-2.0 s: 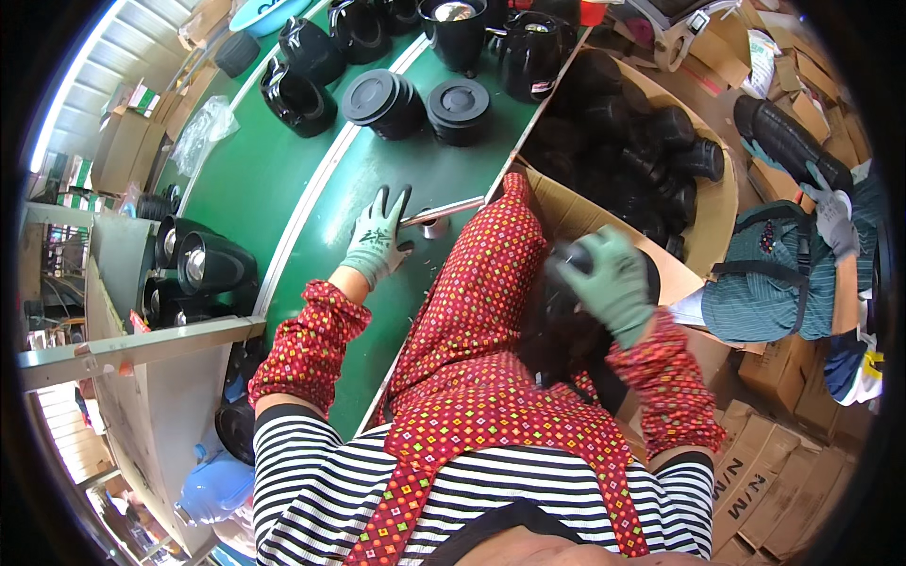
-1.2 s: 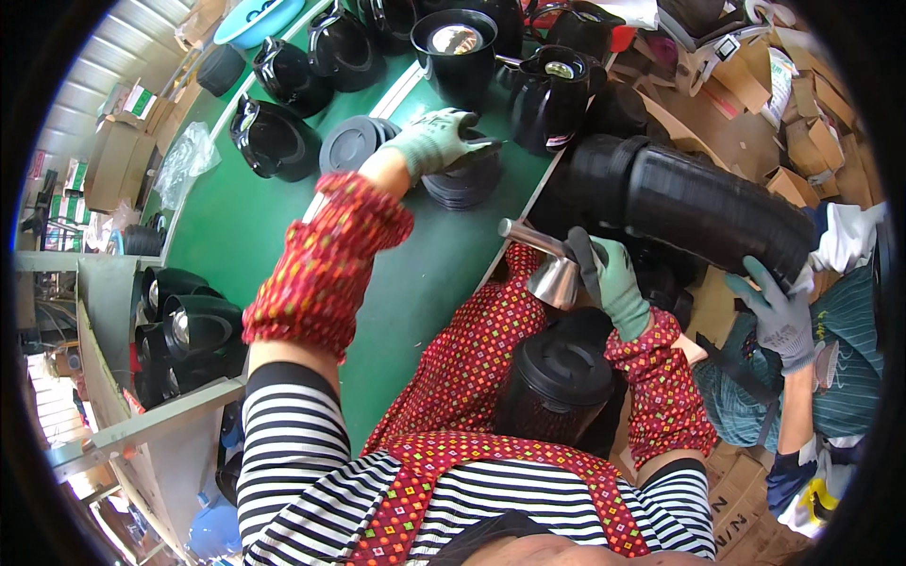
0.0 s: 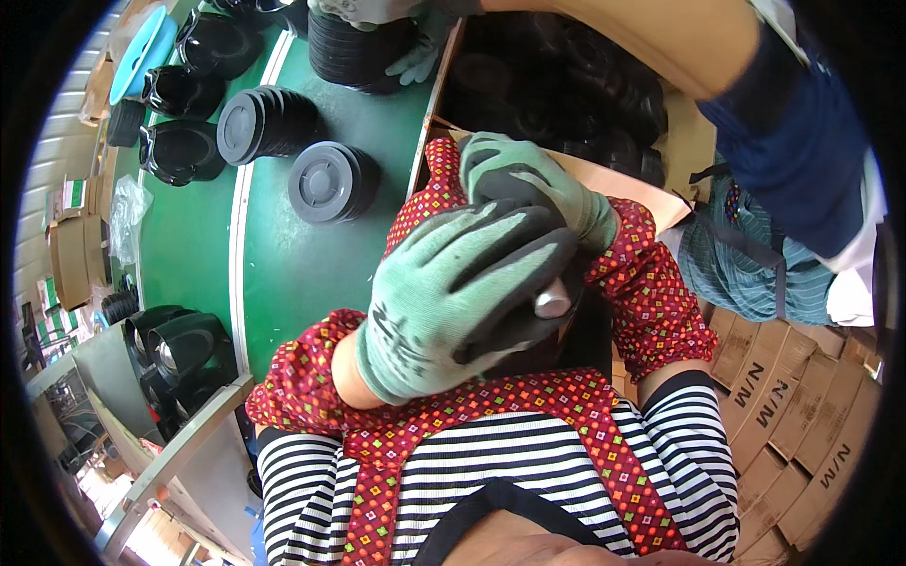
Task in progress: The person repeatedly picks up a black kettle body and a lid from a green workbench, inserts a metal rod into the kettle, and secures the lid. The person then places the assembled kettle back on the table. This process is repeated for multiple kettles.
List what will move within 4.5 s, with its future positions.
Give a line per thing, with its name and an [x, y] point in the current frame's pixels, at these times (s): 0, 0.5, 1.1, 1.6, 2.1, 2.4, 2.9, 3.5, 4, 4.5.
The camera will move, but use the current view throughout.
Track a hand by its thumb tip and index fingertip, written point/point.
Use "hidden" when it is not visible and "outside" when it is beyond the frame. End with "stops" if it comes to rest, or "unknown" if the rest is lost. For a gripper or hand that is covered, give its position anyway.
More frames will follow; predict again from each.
metal T-handle wrench: [549, 294] [529, 326] [494, 270] [485, 235] [485, 248] [485, 255] [501, 239] [353, 254] [348, 278] [343, 307]
glossy black kettle body: [527, 347] [527, 347] [527, 347] [527, 347] [527, 347] [527, 347] [527, 347] [487, 331] [353, 273] [236, 274]
left hand: [539, 309]/[556, 240] [550, 408]/[592, 268] [473, 264]/[495, 191] [648, 314]/[652, 206] [521, 242]/[472, 155] [443, 243]/[443, 217] [470, 197]/[473, 188] [340, 290]/[327, 291] [355, 373]/[305, 316] [218, 349]/[224, 323]
right hand: [488, 212]/[467, 192] [475, 233]/[456, 222] [522, 235]/[517, 209] [524, 231]/[495, 198] [469, 234]/[446, 206] [490, 244]/[502, 211] [499, 253]/[530, 208] [509, 275]/[513, 225] [421, 139]/[385, 158] [272, 206]/[283, 215]

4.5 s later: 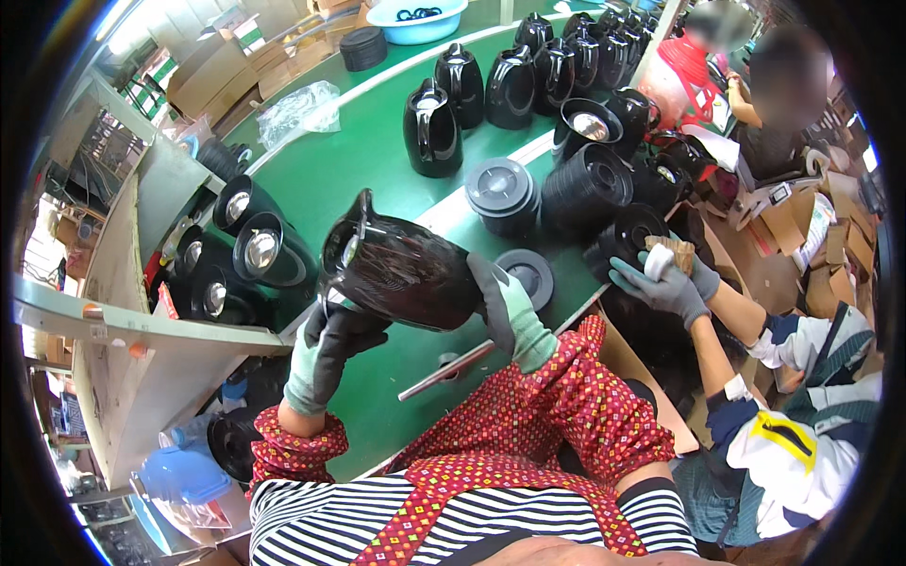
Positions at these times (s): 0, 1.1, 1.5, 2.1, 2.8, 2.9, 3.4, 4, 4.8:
glossy black kettle body: [401, 272] [389, 124] stops
glossy black kettle body: [273, 252] [273, 252] [273, 252] [273, 252] [333, 245] [416, 293] [560, 427] [432, 369] [516, 397]
round black lid: [522, 277] [522, 277] [522, 277] [522, 277] [522, 277] [522, 277] [522, 277] [512, 279] [593, 404]
left hand: [350, 310]/[364, 295] [585, 207]/[562, 175] [584, 190]/[567, 184] [535, 215]/[503, 167] [333, 277]/[315, 254] [390, 347]/[395, 322] [475, 395]/[488, 316] [431, 370]/[453, 342] [483, 385]/[485, 330]
right hand: [476, 259]/[459, 267] [663, 266]/[640, 264] [670, 252]/[643, 250] [669, 256]/[642, 259] [560, 328]/[558, 289] [516, 332]/[523, 279] [585, 434]/[567, 391] [489, 319]/[498, 269] [578, 446]/[610, 350]

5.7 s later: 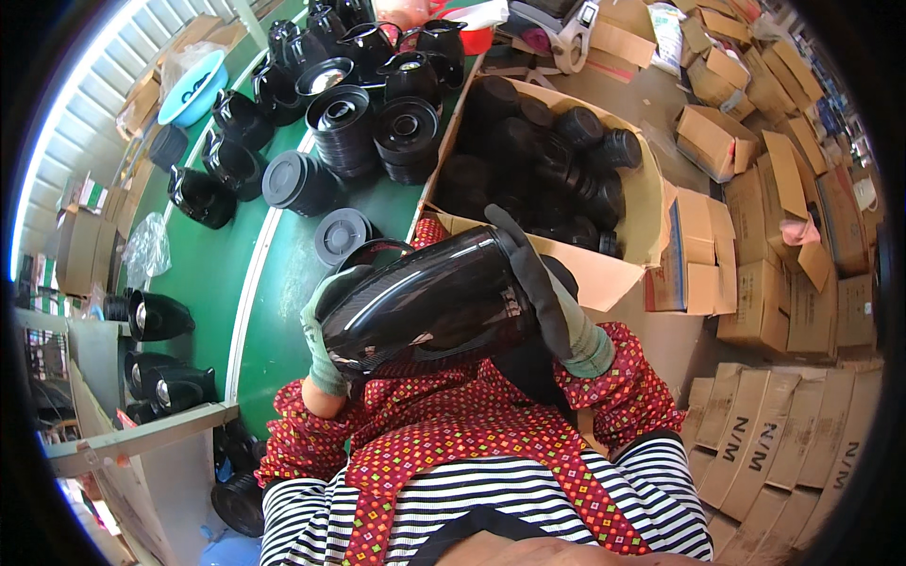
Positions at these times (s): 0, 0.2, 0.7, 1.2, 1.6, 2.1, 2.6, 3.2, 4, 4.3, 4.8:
metal T-handle wrench: [327, 344] [327, 344] [327, 344] [327, 344] [327, 344] [327, 344] [327, 344] [327, 344] [327, 344] [337, 332] [412, 234]
glossy black kettle body: [425, 304] [424, 310] [430, 322] [430, 325] [430, 336] [418, 311] [410, 330] [430, 309] [512, 305] [478, 351] [472, 342]
round black lid: [520, 280] [495, 286] [524, 303] [523, 310] [514, 325] [519, 299] hidden hidden [567, 243] [465, 299] [466, 305]
left hand: [393, 324]/[365, 266] [412, 334]/[397, 282] [381, 316]/[364, 278] [384, 320]/[371, 276] [389, 331]/[380, 281] [367, 311]/[360, 266] [394, 311]/[387, 227] [415, 368]/[438, 305] [412, 385]/[394, 319] [337, 374]/[313, 327] [378, 288]/[382, 235]
right hand: [510, 255]/[490, 216] [495, 300]/[491, 221] [503, 269]/[467, 258] [510, 270]/[458, 262] [504, 270]/[462, 269] [524, 268]/[481, 244] [448, 357]/[428, 276] [475, 364]/[435, 315] [549, 255]/[545, 236] [454, 298]/[472, 282] [457, 271]/[433, 231]

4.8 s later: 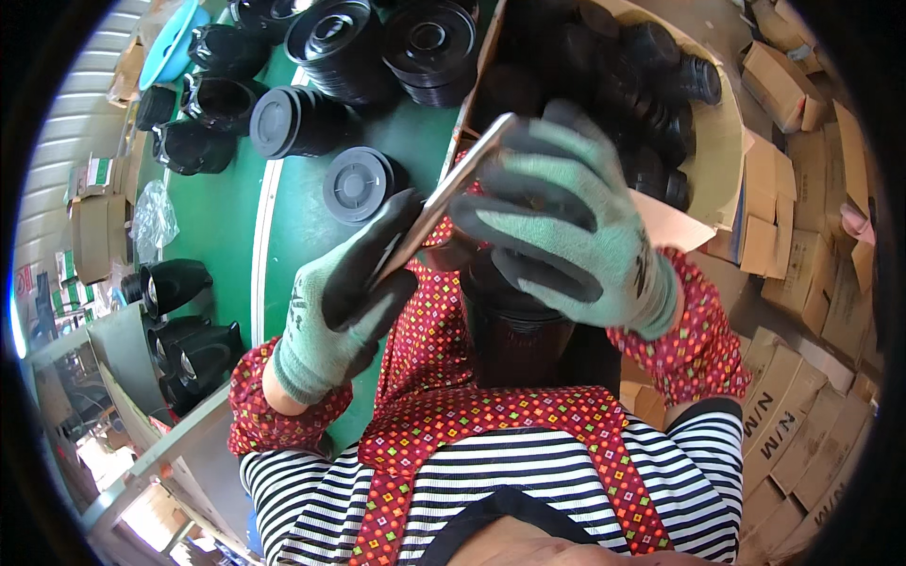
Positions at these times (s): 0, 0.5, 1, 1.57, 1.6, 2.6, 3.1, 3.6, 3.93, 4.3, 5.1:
metal T-handle wrench: [443, 212] hidden hidden [532, 247] [534, 245] [370, 286] [368, 292] [368, 292] [368, 292] [368, 292] hidden
glossy black kettle body: [518, 328] [518, 328] [518, 328] [518, 328] [518, 328] [507, 258] [219, 214] [221, 169] stops
glossy black kettle body: [174, 284] [174, 284] [174, 284] [174, 284] [174, 284] [174, 284] [174, 284] [174, 284] [170, 277] [206, 299] [345, 339]
round black lid: [510, 287] [510, 287] [510, 287] [510, 287] [510, 287] [575, 167] hidden hidden hidden hidden hidden
left hand: [400, 284]/[401, 206] [591, 340]/[639, 292] [640, 356]/[666, 202] [522, 215]/[542, 190] [525, 210]/[544, 190] [388, 315]/[333, 269] [232, 250]/[240, 243] [194, 226]/[163, 257] [182, 260]/[166, 271] [258, 330]/[233, 315] [332, 332]/[321, 284]
right hand: [507, 263]/[474, 213] [517, 232]/[504, 197] [533, 248]/[519, 206] [555, 281]/[560, 212] [553, 282]/[562, 212] [593, 184]/[585, 155] [403, 208]/[403, 188] [419, 242]/[405, 215] [400, 245]/[387, 217] [267, 251]/[307, 188] [378, 303]/[371, 288]

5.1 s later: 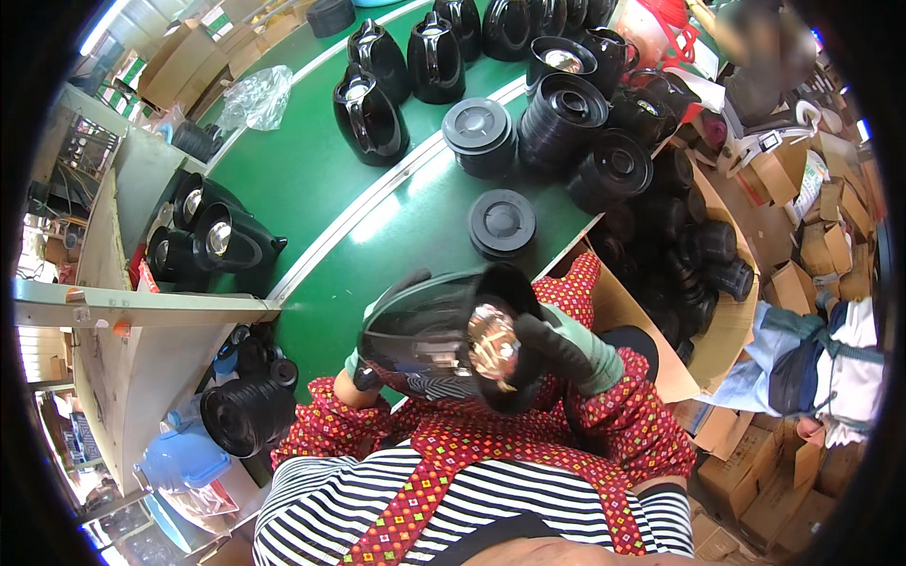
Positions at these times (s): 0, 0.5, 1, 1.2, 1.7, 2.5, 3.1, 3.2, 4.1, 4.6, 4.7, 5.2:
glossy black kettle body: [450, 337] [399, 322] [503, 335] [526, 350] [594, 360] [614, 401] [626, 378] [624, 365] [586, 339] [598, 341] [593, 338] [619, 366]
round black lid: [501, 221] [512, 215] [599, 333] [623, 363] [671, 380] [657, 403] [692, 403] [682, 393] hidden hidden hidden [678, 345]
left hand: [423, 323]/[429, 277] [405, 341]/[420, 285] [467, 329]/[469, 271] [490, 345]/[488, 278] [518, 327]/[518, 251] [552, 363]/[581, 283] [547, 309]/[555, 268] [537, 286]/[556, 261] [542, 343]/[608, 262] [553, 379]/[607, 343] [551, 376]/[600, 340] [506, 414]/[549, 366]
right hand: [517, 323]/[483, 309] [496, 233]/[497, 178] [588, 369]/[604, 276] [601, 408]/[625, 305] [689, 385]/[675, 299] [688, 326]/[613, 312] [647, 444]/[695, 347] [677, 406]/[684, 324] [576, 391]/[623, 317] [586, 397]/[602, 340] [584, 390]/[597, 336] [668, 358]/[669, 331]

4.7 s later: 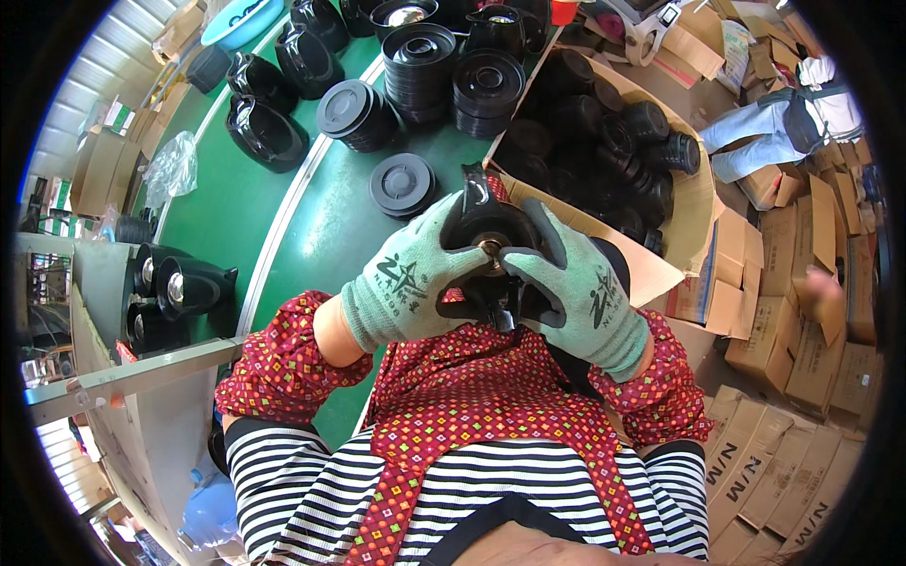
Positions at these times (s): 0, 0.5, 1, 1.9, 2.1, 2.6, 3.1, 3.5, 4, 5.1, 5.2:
metal T-handle wrench: [399, 253] [399, 253] [395, 256] hidden hidden [622, 219] [627, 180] [628, 187] [632, 152] [508, 200] [443, 223]
glossy black kettle body: [491, 252] [559, 273] [529, 331] hidden hidden [572, 291] stops
round black lid: hidden [622, 230] [528, 278] hidden hidden [583, 254] stops
left hand: [475, 308]/[505, 252] [464, 364]/[482, 301] [376, 288]/[374, 244] [607, 269]/[636, 243] [610, 284]/[639, 245] [564, 254]/[566, 186] [553, 210]/[573, 175] [545, 260]/[563, 238] [650, 321]/[655, 290] [484, 227]/[506, 182] [432, 233]/[442, 191]
right hand: [526, 312]/[502, 249] [617, 248]/[611, 221] [512, 293]/[519, 251] [551, 241]/[540, 209] [546, 257]/[548, 215] [561, 253]/[553, 221] [592, 262]/[590, 226] [516, 198]/[497, 175] [509, 254]/[490, 218] [603, 207]/[581, 182] [611, 274]/[588, 226]

